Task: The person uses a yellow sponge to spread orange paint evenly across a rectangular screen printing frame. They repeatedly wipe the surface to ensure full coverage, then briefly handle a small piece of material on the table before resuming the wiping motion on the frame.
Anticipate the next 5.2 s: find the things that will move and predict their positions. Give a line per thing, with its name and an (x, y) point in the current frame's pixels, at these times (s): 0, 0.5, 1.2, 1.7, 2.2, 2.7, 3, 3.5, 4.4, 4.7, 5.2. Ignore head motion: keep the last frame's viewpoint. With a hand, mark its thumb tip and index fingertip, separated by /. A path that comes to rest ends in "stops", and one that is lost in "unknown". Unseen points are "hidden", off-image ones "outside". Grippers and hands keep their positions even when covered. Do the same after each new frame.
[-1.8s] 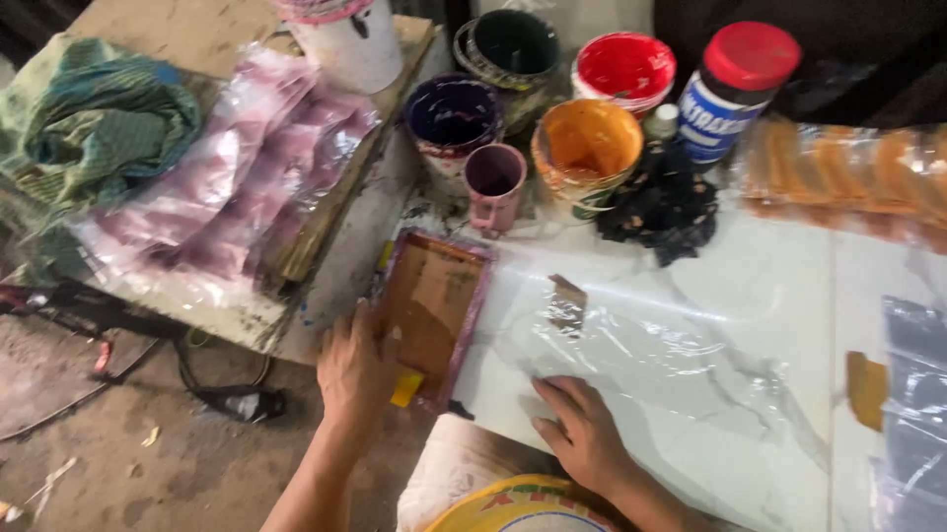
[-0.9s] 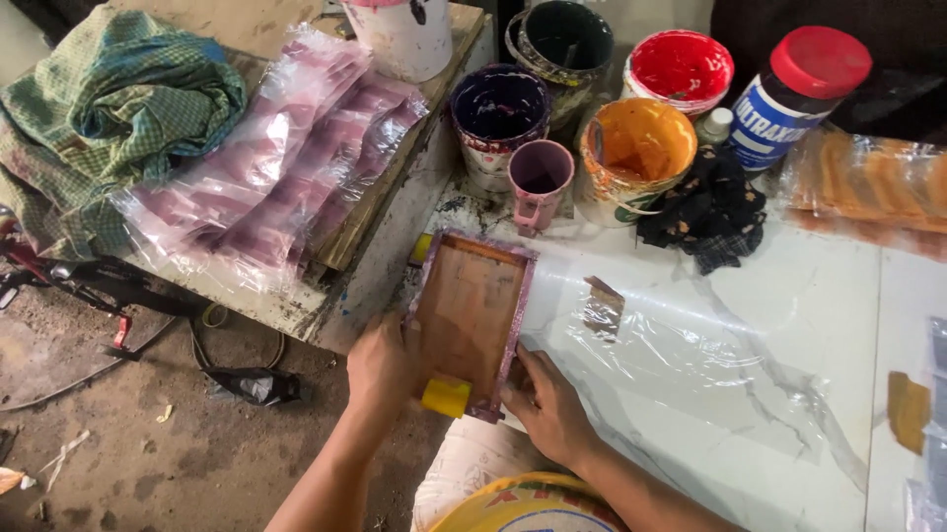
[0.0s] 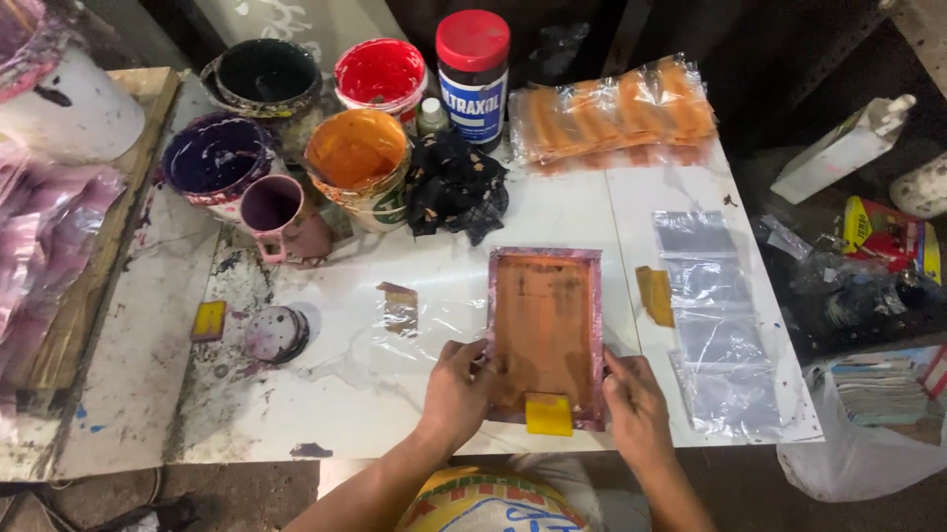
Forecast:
rectangular screen printing frame: (545, 338) (574, 279) (584, 281) (588, 285) (588, 280) (588, 288) (588, 273) (589, 282) (588, 301) (587, 307) (589, 281)
yellow sponge squeegee: (549, 415) (584, 349) (600, 352) (602, 351) (602, 344) (602, 353) (603, 337) (603, 347) (602, 367) (602, 375) (604, 345)
left hand: (491, 360)/(488, 345) (519, 303)/(514, 291) (529, 319)/(528, 297) (527, 314)/(530, 297) (526, 310)/(529, 291) (528, 319)/(531, 300) (526, 300)/(530, 283) (528, 310)/(531, 293) (529, 330)/(531, 309) (530, 338)/(531, 319) (528, 309)/(529, 291)
right hand: (611, 377)/(607, 350) (648, 300)/(632, 287) (662, 307)/(646, 295) (669, 309)/(648, 297) (669, 295)/(647, 290) (671, 305)/(646, 300) (672, 290)/(646, 287) (674, 296)/(648, 296) (669, 329)/(647, 317) (670, 334)/(648, 322) (674, 295)/(647, 293)

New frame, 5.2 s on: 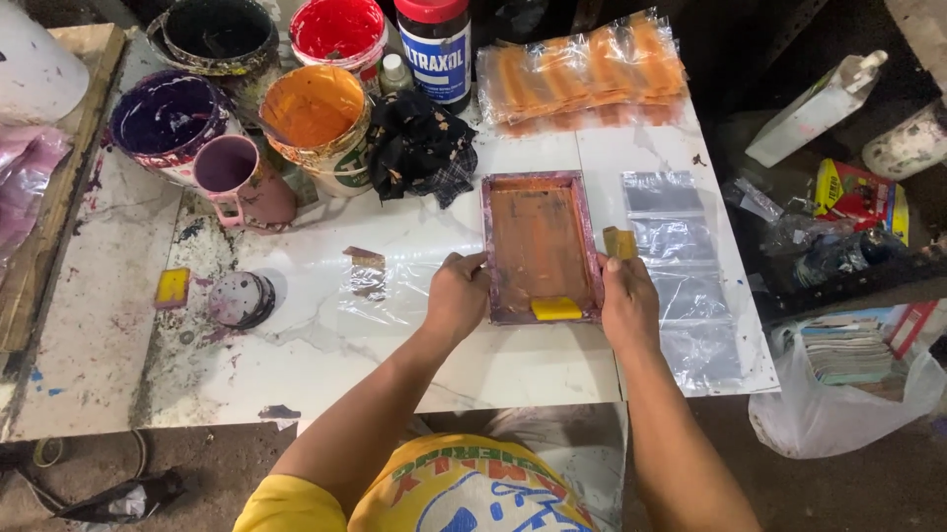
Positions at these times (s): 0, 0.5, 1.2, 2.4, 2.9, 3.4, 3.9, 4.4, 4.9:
rectangular screen printing frame: (540, 247) (543, 272) (543, 285) stops
yellow sponge squeegee: (555, 309) (558, 338) (557, 356) (558, 362) stops
left hand: (483, 276)/(486, 259) (488, 306)/(490, 287) (486, 321)/(488, 301) (477, 324)/(498, 317) (478, 327)/(492, 303) (479, 326)/(495, 308) (479, 327)/(495, 313) (480, 326)/(495, 310) (477, 327)/(484, 296)
right hand: (616, 255)/(596, 257) (619, 291)/(602, 283) (618, 317)/(602, 300) (619, 325)/(607, 308) (625, 330)/(611, 310) (623, 333)/(611, 312) (618, 328)/(608, 310) (617, 328)/(608, 310) (622, 325)/(616, 305)

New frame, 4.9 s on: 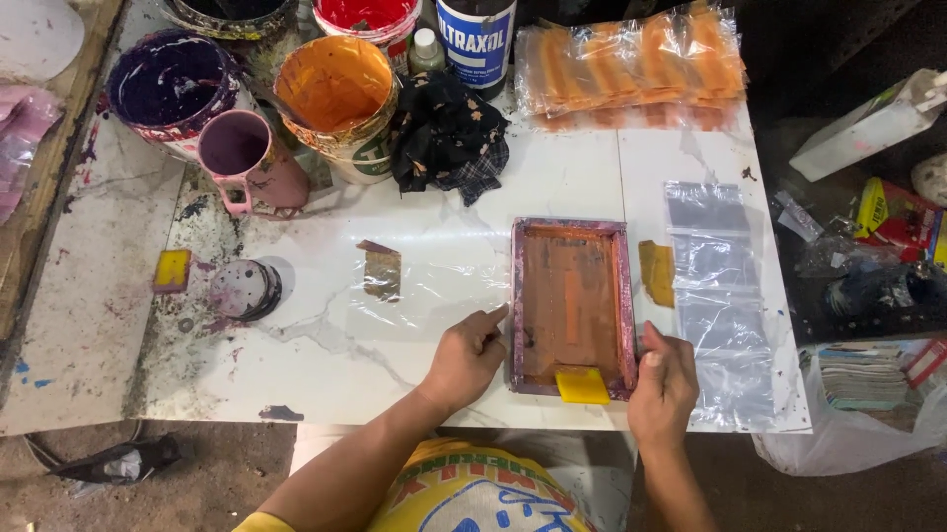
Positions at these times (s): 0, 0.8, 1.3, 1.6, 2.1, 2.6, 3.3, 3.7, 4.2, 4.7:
yellow sponge squeegee: (582, 386) (582, 386) (572, 388) (569, 383) (565, 381) (565, 383) (569, 267) (543, 244) (560, 376) (592, 317)
left hand: (497, 340)/(506, 306) (472, 350)/(477, 316) (541, 376)/(522, 317) (549, 390)/(527, 309) (539, 398)/(522, 315) (535, 401)/(524, 306) (540, 400)/(523, 308) (538, 402)/(523, 286) stops
right hand: (656, 353)/(649, 328) (609, 400)/(618, 370) (575, 406)/(574, 381) (574, 395)/(570, 374) (572, 392)/(569, 374) (581, 390)/(562, 373) (581, 279)/(585, 275) (554, 247)/(554, 254) (574, 374)/(577, 380) (608, 326)/(606, 331)

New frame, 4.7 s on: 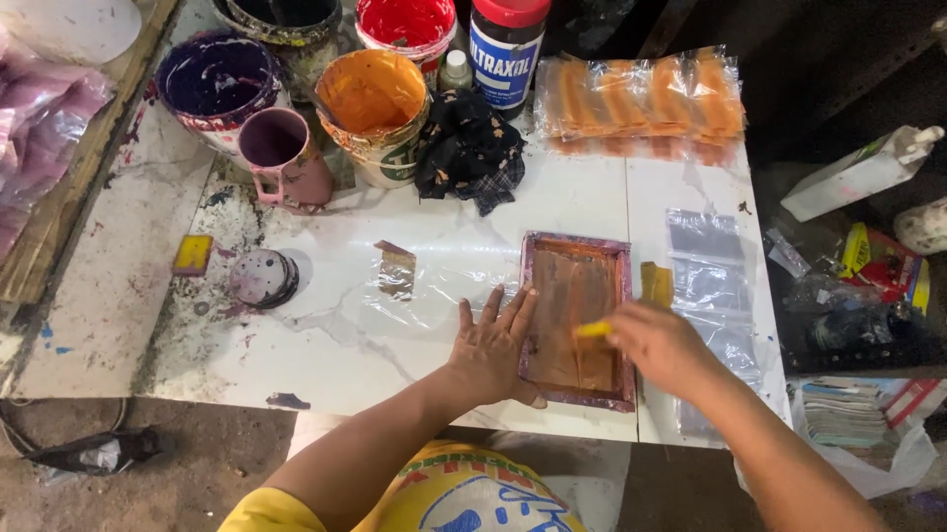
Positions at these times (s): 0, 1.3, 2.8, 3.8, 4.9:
yellow sponge squeegee: (593, 330) (569, 271) (570, 260) (579, 270) (572, 259)
right hand: (610, 337)/(607, 343) (580, 276)/(582, 282) (579, 265)/(577, 261) (588, 281)/(589, 272) (580, 268)/(576, 261)

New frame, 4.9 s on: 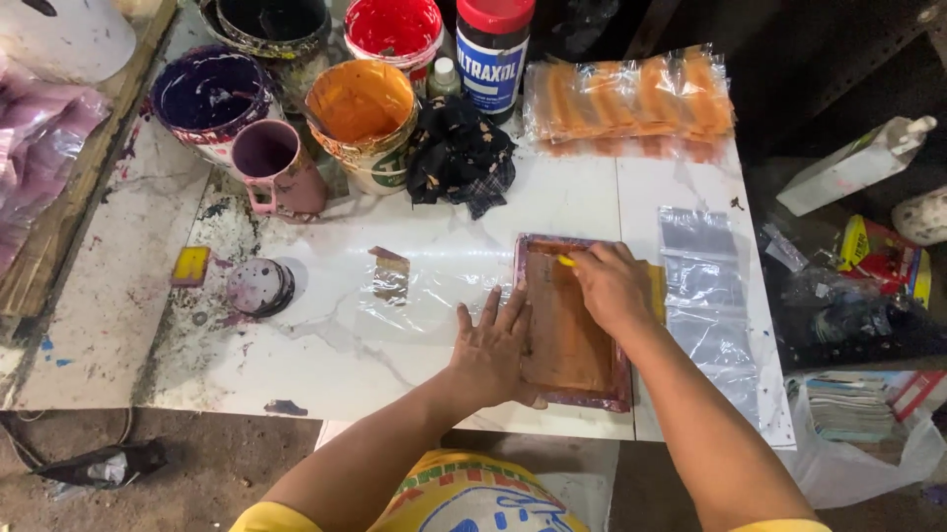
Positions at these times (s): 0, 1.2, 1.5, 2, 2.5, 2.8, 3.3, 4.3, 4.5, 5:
yellow sponge squeegee: (567, 260) (570, 363) (586, 337) (544, 286) (569, 332) (566, 260) (564, 383) (583, 268) (586, 266) (554, 265)
right hand: (576, 268)/(572, 262) (594, 373)/(576, 356) (593, 348)/(595, 338) (559, 293)/(543, 282) (582, 337)/(575, 336) (574, 268)/(573, 262) (578, 393)/(565, 375) (583, 280)/(593, 284) (589, 274)/(597, 280) (562, 270)/(560, 267)

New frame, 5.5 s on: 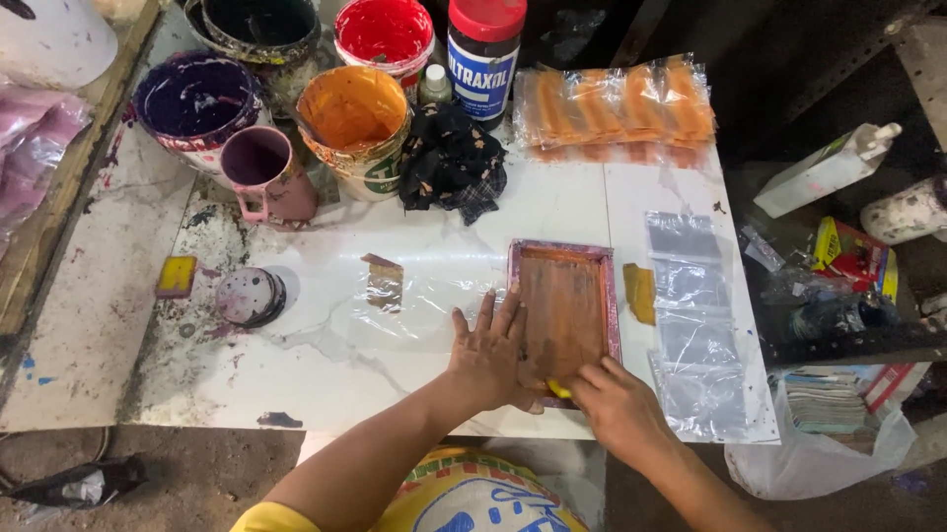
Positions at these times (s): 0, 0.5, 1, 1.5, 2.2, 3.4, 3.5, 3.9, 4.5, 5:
yellow sponge squeegee: (559, 389) (569, 272) (562, 272) (571, 298) (574, 312) (550, 284) (554, 320) (560, 375) (573, 271) (570, 272)
right hand: (576, 389)/(567, 385) (567, 280)/(573, 284) (568, 281)/(570, 283) (580, 297)/(577, 299) (576, 326)/(583, 315) (558, 291)/(552, 290) (566, 329)/(560, 326) (569, 384)/(565, 373) (575, 283)/(581, 279) (573, 282)/(577, 277)

